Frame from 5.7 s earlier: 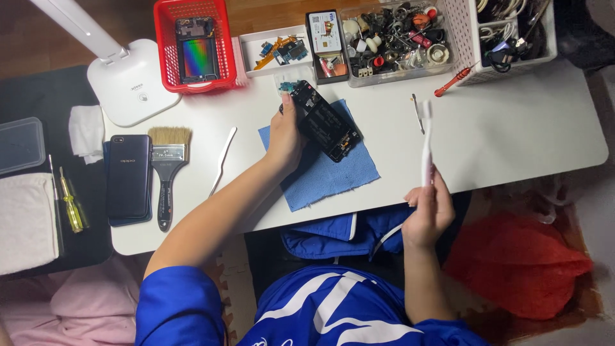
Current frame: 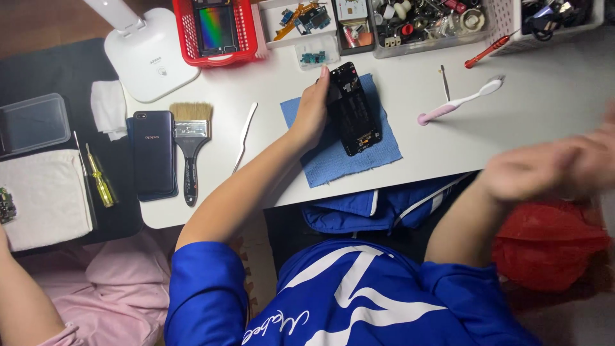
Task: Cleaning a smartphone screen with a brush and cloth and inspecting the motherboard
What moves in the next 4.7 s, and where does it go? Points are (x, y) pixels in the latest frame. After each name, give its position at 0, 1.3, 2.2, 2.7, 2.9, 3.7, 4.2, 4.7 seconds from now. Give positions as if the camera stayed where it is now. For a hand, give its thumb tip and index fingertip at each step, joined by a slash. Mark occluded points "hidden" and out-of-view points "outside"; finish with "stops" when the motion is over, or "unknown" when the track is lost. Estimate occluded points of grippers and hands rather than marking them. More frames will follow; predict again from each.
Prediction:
pink and white toothbrush: (459, 101) (391, 105) (363, 115) (373, 101) (385, 97) (369, 101) (376, 109) (412, 102)
left hand: (325, 69)/(346, 88) (326, 65)/(346, 83) (313, 58)/(341, 67) (309, 55)/(347, 66) (310, 54)/(348, 65) (313, 57)/(346, 63) (327, 66)/(349, 79) (313, 77)/(333, 99)
right hand: (537, 139)/(603, 99) (408, 121)/(401, 106) (390, 127)/(381, 115) (396, 122)/(390, 108) (402, 118)/(397, 103) (395, 124)/(390, 109) (391, 129)/(399, 112) (401, 131)/(395, 149)

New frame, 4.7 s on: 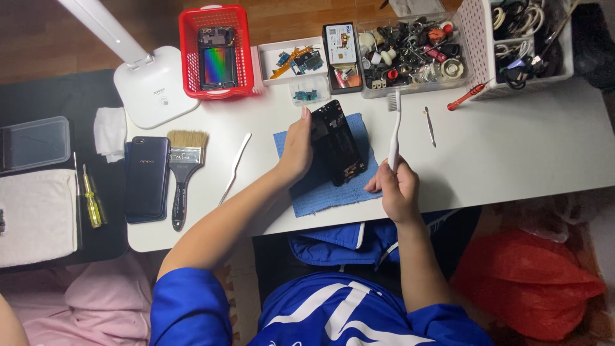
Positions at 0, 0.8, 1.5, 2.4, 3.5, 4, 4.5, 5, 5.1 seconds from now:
black smartphone screen assembly: (336, 142) (237, 20) (330, 132) (325, 148) (326, 137) stops
pink and white toothbrush: (395, 137) (383, 145) (398, 142) (339, 110) (361, 99) (441, 69) (412, 79) stops
left hand: (304, 110)/(323, 131) outside/(242, 9) (301, 92)/(341, 81) (308, 177)/(284, 135) (304, 162)/(288, 123) (299, 165)/(286, 121) (300, 166)/(285, 119) (300, 163)/(286, 121) (297, 159)/(287, 123)
right hand: (385, 163)/(380, 181) (379, 167)/(375, 176) (343, 179)/(377, 170) (354, 159)/(360, 128) (364, 132)/(375, 122) (413, 87)/(417, 79) (417, 88)/(425, 70) (417, 91)/(433, 65) (416, 90)/(430, 68)

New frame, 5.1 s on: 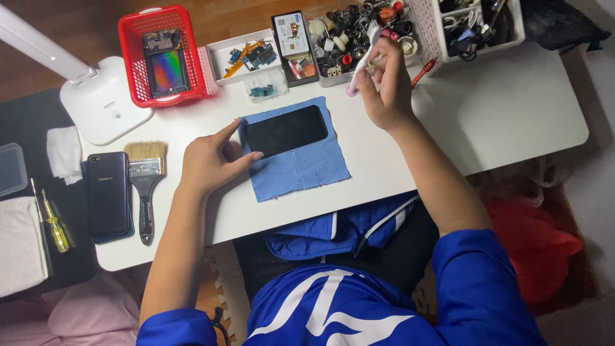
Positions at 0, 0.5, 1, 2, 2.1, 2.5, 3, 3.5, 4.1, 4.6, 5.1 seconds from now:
left hand: (257, 156)/(242, 120) (244, 133)/(238, 119) (238, 164)/(230, 148) (227, 185)/(201, 166) (225, 185)/(201, 169) (222, 186)/(203, 173) (221, 186)/(205, 173) (224, 183)/(207, 169) (223, 183)/(206, 169) (145, 186)/(115, 167) (64, 156)/(69, 154)
right hand: (362, 72)/(373, 47) (358, 78)/(370, 51) (355, 75)/(367, 44) (347, 74)/(354, 54) (348, 74)/(356, 52) (347, 74)/(357, 50) (362, 72)/(377, 46) (549, 97)/(564, 86) (470, 110)/(471, 98) (441, 152)/(438, 153) (434, 160)/(430, 159)

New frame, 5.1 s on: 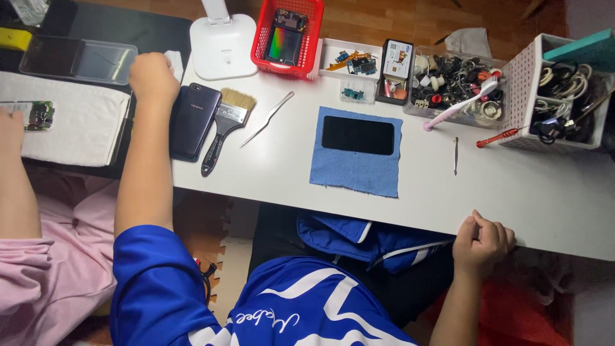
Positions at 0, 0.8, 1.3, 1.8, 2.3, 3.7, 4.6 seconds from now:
small white wiping cloth: (173, 64) (359, 115) (365, 110) (361, 111) (368, 109) (367, 118) (368, 120)
left hand: (165, 74)/(168, 75) (362, 107)/(365, 100) (358, 109)/(363, 97) (359, 109)/(360, 102) (362, 115)/(361, 95) (363, 108)/(362, 109) (360, 117)/(360, 113)
right hand: (476, 218)/(472, 216) (365, 116)/(365, 98) (382, 104)/(383, 99) (374, 111)/(370, 101) (378, 110)/(381, 93) (385, 109)/(381, 114) (376, 120)/(377, 112)

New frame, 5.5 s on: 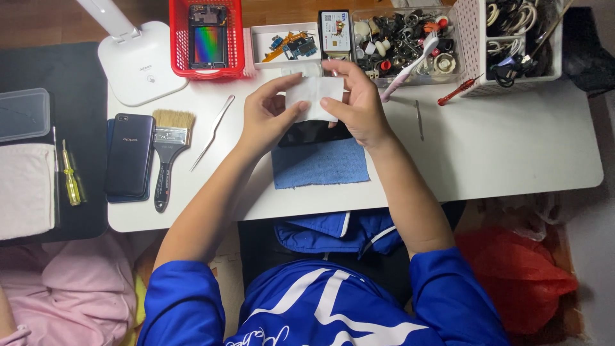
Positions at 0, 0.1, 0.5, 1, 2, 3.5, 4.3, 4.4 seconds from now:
left hand: (307, 103)/(297, 73) (307, 105)/(286, 61) (308, 100)/(303, 92) (294, 106)/(301, 106) (311, 103)/(307, 99) (308, 101)/(306, 88) (306, 103)/(308, 88) (308, 103)/(312, 91)
right hand: (321, 99)/(328, 63) (318, 102)/(329, 54) (317, 103)/(319, 91) (338, 98)/(330, 96) (315, 98)/(317, 89) (311, 96)/(316, 91) (309, 108)/(317, 97) (309, 108)/(318, 98)

